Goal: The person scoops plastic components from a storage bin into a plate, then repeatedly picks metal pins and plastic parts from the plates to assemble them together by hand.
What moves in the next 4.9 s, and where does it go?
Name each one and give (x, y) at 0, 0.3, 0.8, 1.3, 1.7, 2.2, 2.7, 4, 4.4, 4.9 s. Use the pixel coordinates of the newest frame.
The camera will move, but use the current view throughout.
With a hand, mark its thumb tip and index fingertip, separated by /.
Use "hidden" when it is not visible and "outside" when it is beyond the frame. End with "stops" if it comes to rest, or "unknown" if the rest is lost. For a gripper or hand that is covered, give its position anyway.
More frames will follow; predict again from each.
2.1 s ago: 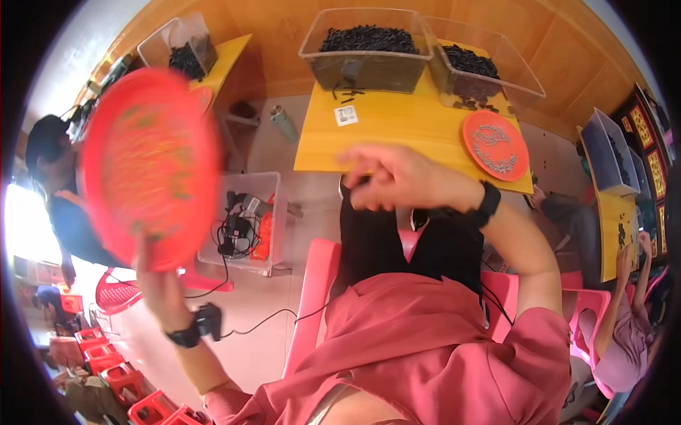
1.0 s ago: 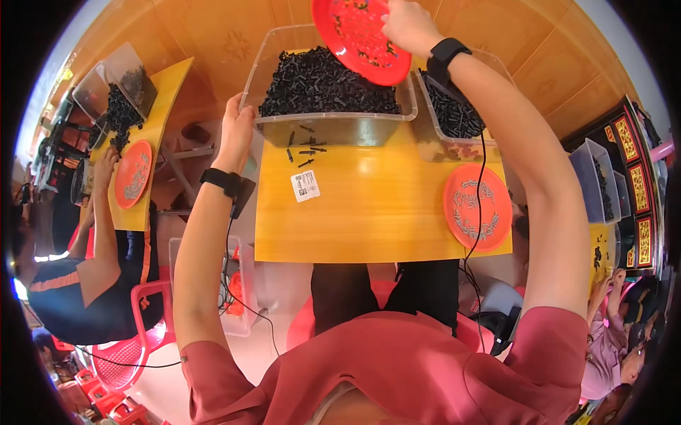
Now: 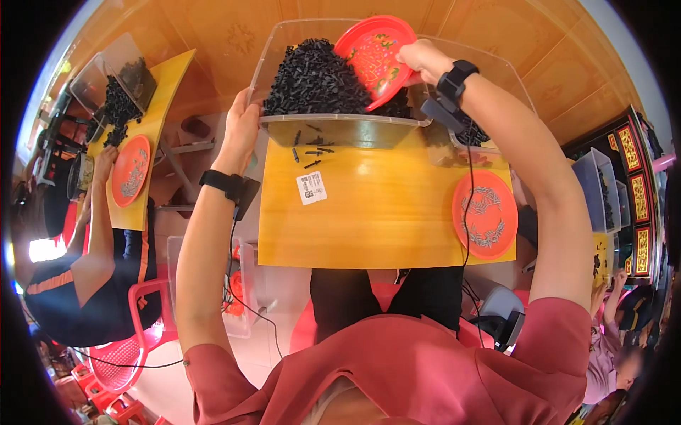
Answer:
red round plate: (376, 61) (380, 68) (373, 71) (374, 73) (374, 74) (362, 71) (346, 66) (347, 43) (370, 53) (391, 215)
clear bin full of black parts: (335, 85) (339, 83) (336, 83) (339, 78) (345, 73) (346, 69) (344, 70) (336, 93) (346, 115) (346, 115)
left hand: (255, 106)/(259, 87) (255, 104)/(256, 87) (255, 106)/(257, 86) (255, 94)/(260, 78) (255, 77)/(257, 62) (257, 69)/(255, 55) (253, 66)/(252, 55) (248, 98)/(253, 86) (250, 45)/(266, 48) (311, 219)/(313, 203)
right hand: (398, 56)/(391, 55) (398, 65)/(392, 61) (388, 70)/(381, 64) (389, 77)/(382, 65) (390, 80)/(382, 72) (390, 80)/(382, 69) (390, 78)/(384, 75) (399, 56)/(390, 55) (438, 65)/(427, 64) (449, 212)/(432, 211)

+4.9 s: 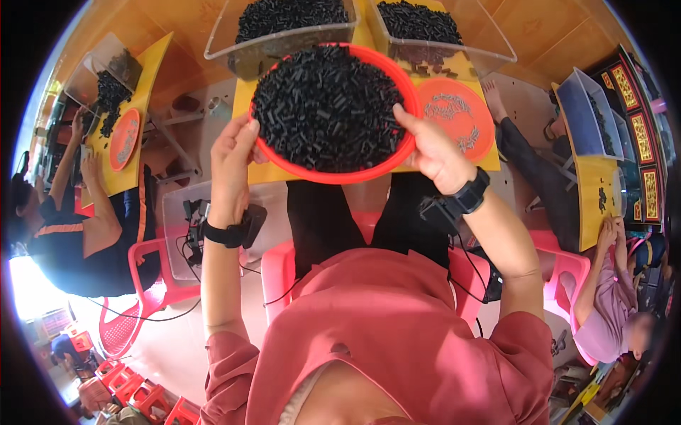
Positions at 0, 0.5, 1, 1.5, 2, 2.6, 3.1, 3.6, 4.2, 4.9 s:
red round plate: (334, 113) (337, 138) (326, 139) (332, 136) (336, 132) (332, 128) (330, 127) stops
orange plate of metal pins: (454, 119) (454, 119) (454, 119) (454, 119) (454, 119) (449, 119) (435, 123) stops
small black plastic part: hidden hidden hidden hidden hidden hidden hidden hidden (332, 145) (352, 173)
left hand: (254, 122)/(261, 114) (275, 149)/(275, 142) (269, 148)/(269, 141) (275, 142)/(278, 137) (276, 131)/(280, 128) (276, 150)/(272, 138) (268, 139)/(261, 126) (301, 150)/(300, 136) (317, 155)/(322, 139) (342, 172)/(352, 159)
right hand: (397, 107)/(382, 111) (384, 129)/(383, 152) (334, 133)/(338, 109) (309, 140)/(299, 122) (343, 121)/(326, 115) (483, 127)/(491, 113) (473, 136)/(482, 131) (352, 113)/(353, 99) (341, 147)/(345, 140) (451, 116)/(450, 114)

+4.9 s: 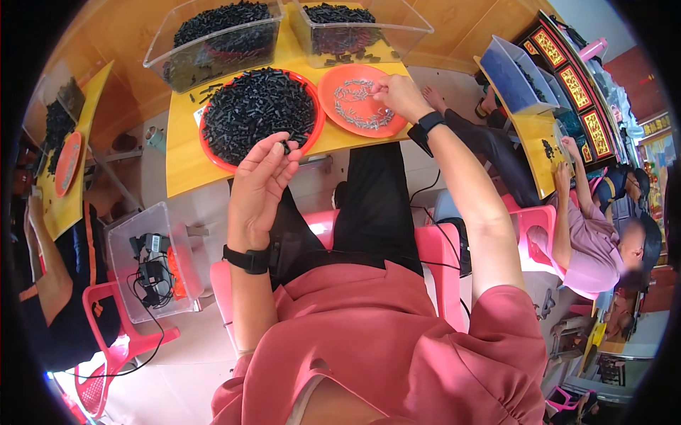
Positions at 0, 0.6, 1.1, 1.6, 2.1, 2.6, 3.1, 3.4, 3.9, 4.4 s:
small black plastic part: (285, 148) (293, 145) (289, 147) (288, 145) (300, 154) (290, 141) (236, 140) (243, 139) (271, 144) (272, 152)
small metal pin: hidden (339, 111) (297, 150) (290, 144) (299, 153) hidden hidden hidden hidden hidden
left hand: (274, 147)/(283, 135) (281, 146)/(288, 134) (280, 146)/(288, 132) (279, 146)/(287, 134) (293, 150)/(296, 145) (277, 144)/(283, 136) (224, 143)/(231, 134) (232, 142)/(240, 134) (261, 145)/(271, 144) (261, 145)/(270, 141)
right hand: (377, 95)/(376, 94) (346, 111)/(340, 110) (310, 150)/(308, 136) (306, 141)/(297, 122) (311, 148)/(306, 130) (301, 143)/(301, 136) (281, 117)/(285, 112) (272, 116)/(276, 111) (277, 145)/(278, 138) (276, 142)/(273, 135)

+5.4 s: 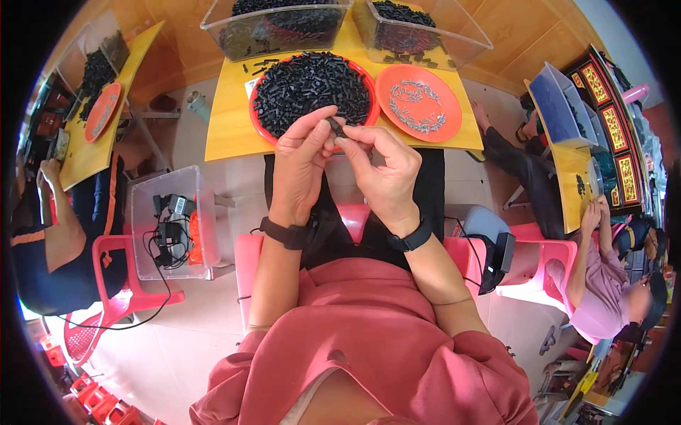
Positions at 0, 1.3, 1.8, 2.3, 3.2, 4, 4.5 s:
small black plastic part: (335, 127) (343, 133) (367, 148) (372, 153) hidden hidden hidden
small black plastic part: (339, 131) (347, 126) (368, 145) (374, 151) hidden hidden hidden
left hand: (322, 122)/(330, 107) (336, 130)/(342, 112) (364, 144)/(373, 154) (364, 143)/(373, 161) (314, 120)/(333, 126) (317, 124)/(329, 124) (307, 121)/(317, 119)
right hand: (347, 140)/(350, 129) (354, 149)/(357, 131) (376, 160)/(384, 141) (376, 165)/(392, 152) (369, 57)/(371, 50) (350, 79)/(344, 85) (334, 103)/(340, 95)

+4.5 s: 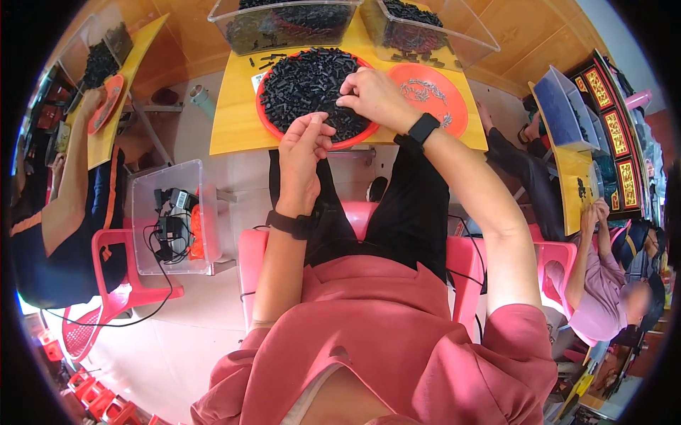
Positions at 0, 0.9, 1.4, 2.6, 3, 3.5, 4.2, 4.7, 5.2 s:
small black plastic part: hidden hidden (320, 110) (337, 126) (345, 126) (363, 138) (350, 130) (303, 121) (306, 121)
small metal pin: hidden hidden hidden hidden (391, 125) (367, 144) hidden hidden hidden
left hand: (316, 117)/(326, 115) (313, 118)/(321, 116) (312, 117)/(318, 109) (327, 119)/(334, 116) (337, 123)/(344, 108) (357, 135)/(363, 130) (338, 128)/(347, 122) (290, 119)/(298, 111) (294, 119)/(303, 111)
right hand: (342, 100)/(348, 92) (342, 102)/(346, 99) (331, 111)/(337, 105) (438, 107)/(439, 106) (398, 132)/(398, 129) (375, 150)/(381, 135) (375, 138)/(382, 136) (334, 108)/(334, 99) (330, 104)/(336, 101)

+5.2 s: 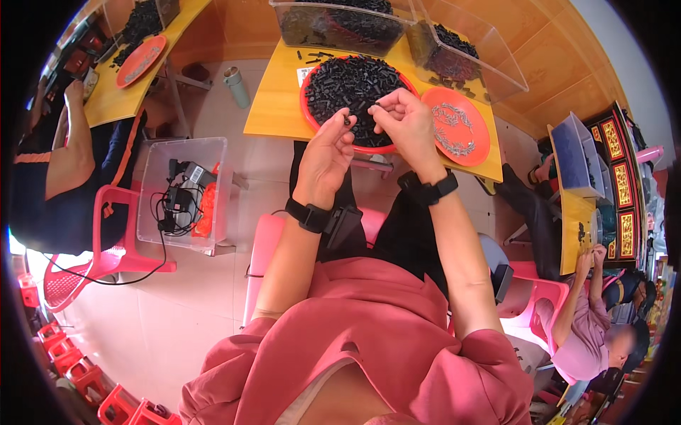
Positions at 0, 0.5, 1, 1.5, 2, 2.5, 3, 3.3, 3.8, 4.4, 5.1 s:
small black plastic part: (347, 121) (366, 125) (374, 130) (380, 130) (382, 131) (384, 134) (388, 137) (394, 146) (410, 162) (411, 163) hidden
small black plastic part: (372, 108) (376, 135) (386, 123) (389, 124) (387, 127) (389, 130) (393, 132) (396, 146) (412, 160) (413, 163) hidden
left hand: (336, 116)/(345, 111) (355, 118)/(365, 113) (362, 120)/(371, 114) (370, 123)/(376, 116) (371, 124)/(379, 118) (374, 126)/(383, 120) (379, 129)/(384, 122) (389, 137)/(390, 130) (406, 157)/(409, 173) (406, 157)/(411, 174) (393, 139)/(404, 148)
right hand: (374, 110)/(379, 108) (384, 136)/(382, 118) (386, 140)/(393, 111) (388, 141)/(398, 117) (387, 145)/(397, 121) (389, 149)/(399, 121) (391, 151)/(406, 121) (398, 160)/(401, 132) (410, 175)/(420, 153) (412, 176)/(427, 165) (431, 121)/(445, 123)

